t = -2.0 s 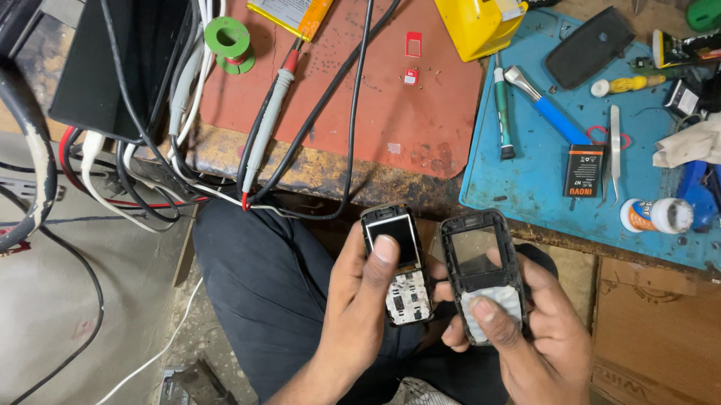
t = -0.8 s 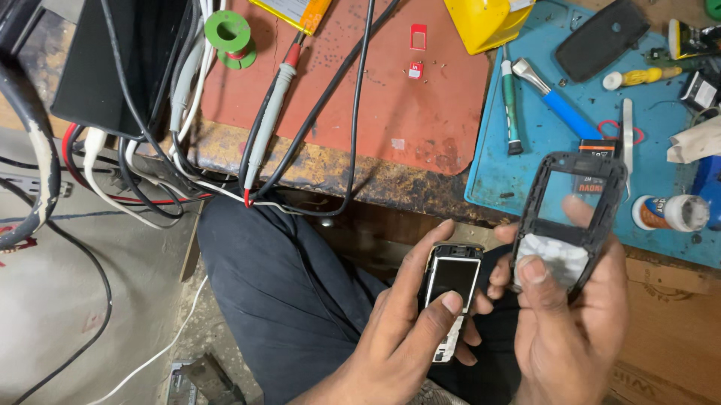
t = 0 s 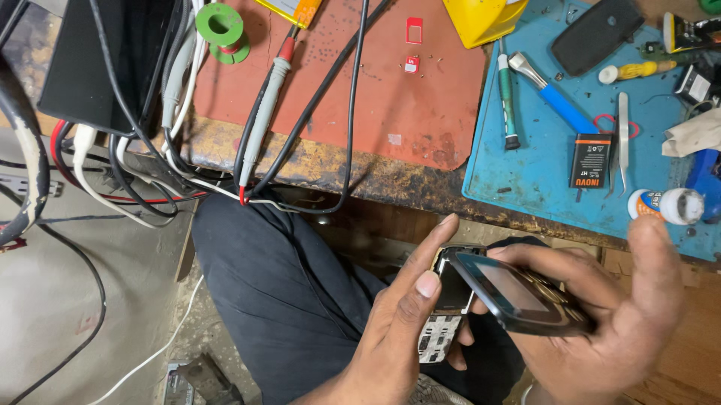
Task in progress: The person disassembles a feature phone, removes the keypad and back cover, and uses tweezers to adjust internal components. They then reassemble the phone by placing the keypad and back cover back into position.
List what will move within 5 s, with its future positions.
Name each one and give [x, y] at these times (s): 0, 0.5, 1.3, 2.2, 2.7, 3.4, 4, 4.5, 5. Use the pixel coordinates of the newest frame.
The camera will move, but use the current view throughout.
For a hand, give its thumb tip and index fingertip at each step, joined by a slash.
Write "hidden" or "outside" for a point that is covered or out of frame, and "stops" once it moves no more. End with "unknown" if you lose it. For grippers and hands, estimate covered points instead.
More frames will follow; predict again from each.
feature phone body with screen: [446, 306] [443, 312] [447, 304] [404, 252] [414, 264] [412, 296] [379, 298] [373, 307] [427, 324]
black phone front cover: [520, 295] [510, 306] [550, 212] [436, 251] [425, 261] [412, 310] [375, 309] [370, 319] [422, 334]
gold keypad with white backing: [558, 301] [544, 300] [545, 248] [448, 290] [434, 304] hidden hidden hidden hidden
left hand: [424, 276]/[447, 227] [425, 280]/[452, 226] [457, 310]/[447, 221] [377, 252]/[393, 198] [386, 265]/[403, 204] [357, 278]/[398, 268] [245, 231]/[322, 264] [247, 248]/[312, 264] [375, 280]/[402, 290]
right hand: [491, 281]/[642, 240] [480, 274]/[654, 223] [487, 254]/[574, 164] [431, 295]/[453, 245] [418, 309]/[434, 261] [431, 316]/[448, 287] [401, 337]/[417, 285] [428, 340]/[432, 297] [429, 337]/[441, 294]

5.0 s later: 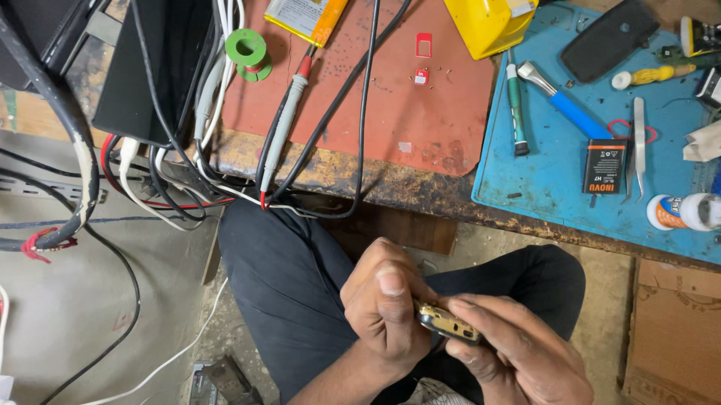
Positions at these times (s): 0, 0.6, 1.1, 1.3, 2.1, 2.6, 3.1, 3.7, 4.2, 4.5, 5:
feature phone body with screen: [444, 321] [435, 323] [415, 307] [426, 307] [461, 278] [456, 261] [465, 269] [488, 276] [499, 291] [497, 296] [465, 312]
black phone front cover: [439, 330] [441, 335] [411, 319] [418, 327] [449, 280] [445, 264] [454, 277] [475, 280] [483, 299] [481, 303] [461, 308]
gold keypad with white backing: hidden hidden hidden hidden [444, 278] [441, 262] [449, 275] [470, 276] [483, 298] [483, 301] [482, 311]
left hand: [394, 273]/[421, 287] [386, 280]/[419, 303] [329, 290]/[398, 286] [355, 317]/[402, 310] [445, 304]/[434, 229] [454, 287]/[449, 224] [468, 298]/[453, 236] [479, 300]/[480, 238] [497, 315]/[482, 255] [504, 320]/[487, 258] [485, 324]/[477, 252]
right hand: [447, 336]/[459, 294] [446, 346]/[455, 305] [432, 333]/[443, 302] [429, 333]/[436, 304] [456, 326]/[473, 289] [597, 176]/[614, 165] [487, 299]/[493, 255] [484, 299]/[507, 255] [511, 319]/[531, 280] [517, 321]/[533, 284] [540, 330]/[521, 280]

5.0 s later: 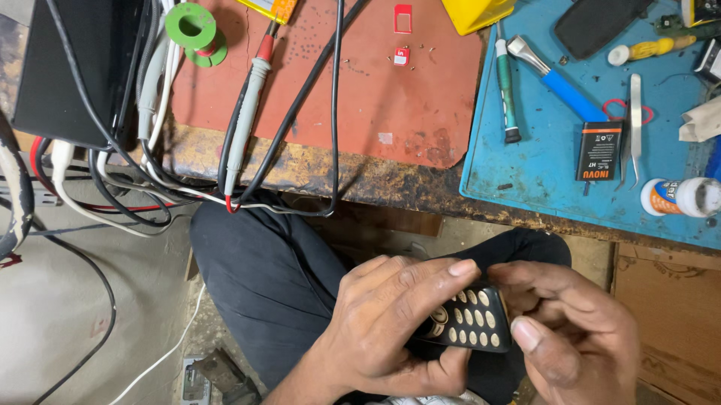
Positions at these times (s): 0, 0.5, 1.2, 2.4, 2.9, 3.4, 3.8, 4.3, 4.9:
feature phone body with screen: [446, 320] [439, 310] [432, 274] [432, 278] [463, 304] [495, 288] [493, 292] [421, 269] [388, 167]
black phone front cover: [442, 315] [437, 307] [427, 274] [425, 278] [473, 314] [511, 298] [510, 304] [436, 272] [402, 167]
gold keypad with white backing: [464, 317] [464, 318] [438, 317] [436, 320] hidden hidden hidden [446, 232] hidden
left hand: [466, 339]/[455, 264] [478, 359]/[466, 257] [460, 339]/[394, 207] [465, 351]/[394, 223] [438, 310]/[473, 264] [500, 320]/[500, 243] [497, 323]/[498, 246] [404, 264]/[449, 206] [402, 179]/[326, 86]
right hand: [527, 329]/[507, 274] [519, 324]/[509, 295] [491, 347]/[483, 292] [492, 364]/[466, 280] [500, 309]/[502, 284] [557, 386]/[588, 286] [552, 366]/[551, 290] [497, 236]/[507, 173] [451, 246]/[466, 211]

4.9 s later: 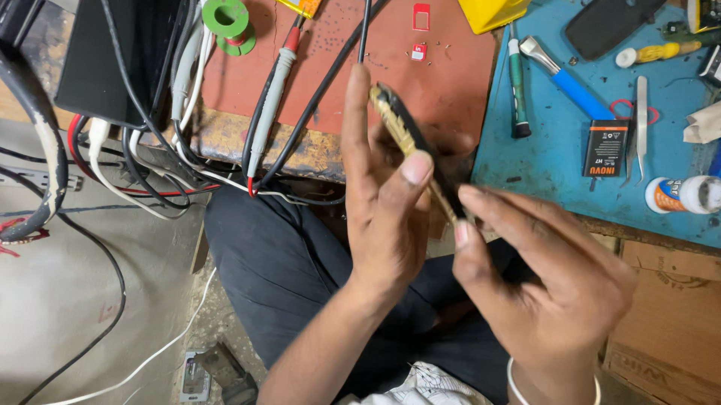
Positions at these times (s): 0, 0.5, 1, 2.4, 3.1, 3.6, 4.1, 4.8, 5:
feature phone body with screen: [412, 152] [424, 84] [414, 82] [429, 202] [429, 211] [426, 177] [416, 175] [412, 169] [405, 169]
black phone front cover: [426, 152] [446, 71] [442, 70] [432, 204] [431, 214] [428, 176] [417, 174] [423, 165] [480, 143]
gold keypad with white backing: hidden hidden hidden [431, 173] [431, 186] [424, 146] [407, 147] [403, 135] [392, 142]
left hand: [427, 161]/[357, 78] [459, 95]/[410, 52] [444, 98]/[399, 63] [378, 169]/[427, 138] [383, 173]/[427, 155] [373, 134]/[419, 122] [359, 139]/[401, 124] [351, 134]/[390, 111] [344, 135]/[385, 106]
right hand: [467, 227]/[484, 193] [448, 142]/[467, 98] [455, 131]/[461, 106] [435, 200]/[472, 110] [430, 234]/[477, 115] [439, 208]/[473, 109] [431, 203]/[478, 140] [413, 221]/[469, 151] [466, 217]/[524, 161]

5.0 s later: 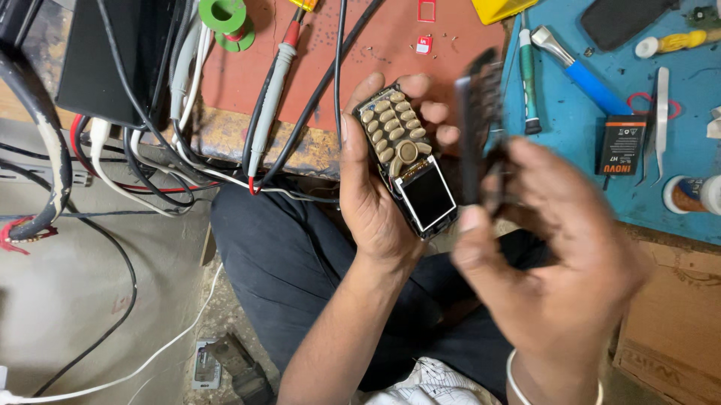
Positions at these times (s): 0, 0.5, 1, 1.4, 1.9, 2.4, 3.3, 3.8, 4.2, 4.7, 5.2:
feature phone body with screen: [407, 161] [430, 245] [424, 251] [416, 268] [405, 264] [417, 277] [443, 304] [444, 307] [445, 305] [449, 304] [439, 300]
black phone front cover: [482, 133] [570, 111] stops
gold keypad with white backing: [394, 133] [429, 222] [514, 230] [541, 126] stops
metal tweezers: [661, 119] [661, 119] [661, 119] [661, 119] [661, 119] [677, 120] [586, 248] [582, 252] [574, 253] [567, 231] [561, 256]
left hand: [343, 126]/[385, 96] [380, 193]/[428, 171] [375, 197]/[422, 187] [362, 206]/[411, 213] [354, 206]/[404, 212] [372, 220]/[411, 228] [409, 246]/[443, 258] [411, 248]/[446, 256] [415, 245]/[450, 250] [418, 251]/[470, 245] [467, 285]/[459, 254]
right hand: [467, 211]/[529, 151] [458, 242]/[496, 170] [504, 239]/[555, 210] [529, 147]/[562, 121] [684, 179]/[709, 163] [684, 140]/[706, 124] [566, 280]/[577, 255] [566, 275]/[579, 260] [569, 276]/[582, 263] [579, 253]/[582, 250] [535, 276]/[537, 259]

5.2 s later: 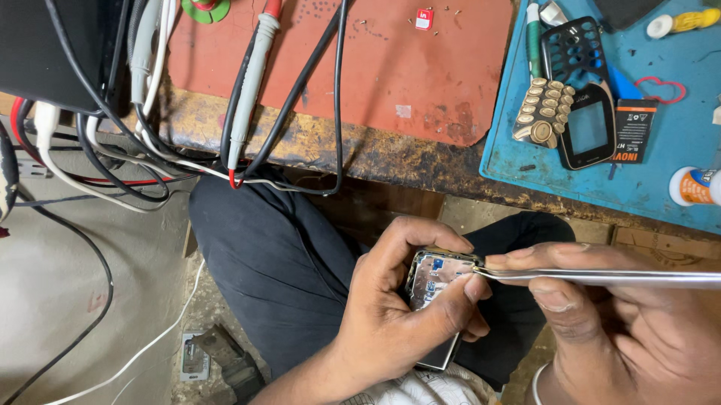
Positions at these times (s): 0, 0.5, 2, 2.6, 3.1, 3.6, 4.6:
feature phone body with screen: [439, 304] [442, 308] [438, 316] [442, 313] [442, 315] [449, 317] [451, 315]
metal tweezers: [608, 277] [610, 298] [591, 287] [589, 288] [583, 281] [584, 261] [586, 273]
left hand: [470, 288]/[461, 253] [473, 302]/[459, 260] [415, 271]/[449, 249] [422, 273]/[452, 250] [426, 273]/[453, 252] [453, 292]/[460, 263] [478, 303]/[466, 263]
right hand: [545, 276]/[546, 257] [564, 300]/[579, 281] [561, 300]/[579, 269] [567, 294]/[581, 292] [566, 293]/[582, 292] [566, 277]/[578, 266] [581, 287]/[594, 271]

